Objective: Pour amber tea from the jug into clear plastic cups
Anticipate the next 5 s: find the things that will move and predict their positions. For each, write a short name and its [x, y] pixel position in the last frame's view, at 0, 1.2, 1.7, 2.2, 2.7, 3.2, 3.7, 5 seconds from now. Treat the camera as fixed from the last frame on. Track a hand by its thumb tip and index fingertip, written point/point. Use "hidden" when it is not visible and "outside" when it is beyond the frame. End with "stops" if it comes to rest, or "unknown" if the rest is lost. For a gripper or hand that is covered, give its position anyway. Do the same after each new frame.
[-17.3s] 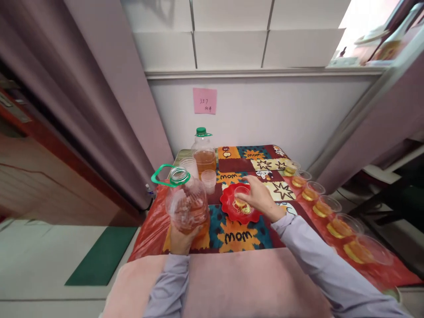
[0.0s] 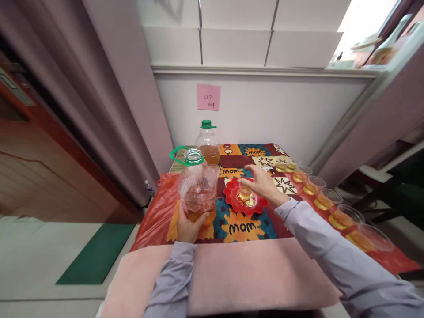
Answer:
clear plastic cup: [246, 188] [290, 164] [288, 165] [289, 170] stops
clear plastic cup: hidden hidden hidden hidden [211, 171] [217, 159] [246, 191] hidden
right hand: [237, 181]/[241, 168] [285, 169]/[291, 157] [284, 170]/[291, 161] [250, 166]/[248, 163] [213, 176]/[208, 177] [217, 165]/[217, 167] [246, 189]/[246, 191] [223, 179]/[231, 160]

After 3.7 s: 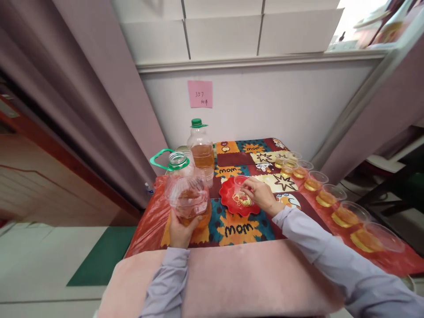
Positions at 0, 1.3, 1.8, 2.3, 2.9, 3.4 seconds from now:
open tea jug with green handle and pink label: [188, 193] [189, 191] [189, 192] [206, 194] [205, 192] [200, 192]
left hand: [200, 215]/[182, 201] [200, 215]/[182, 201] [194, 216]/[179, 198] [178, 206]/[194, 207] [170, 205]/[181, 196] unknown
right hand: [243, 189]/[242, 191] [213, 182]/[223, 160] [169, 184]/[190, 171] [205, 183]/[217, 168] [218, 177]/[224, 171] [219, 180]/[221, 174]

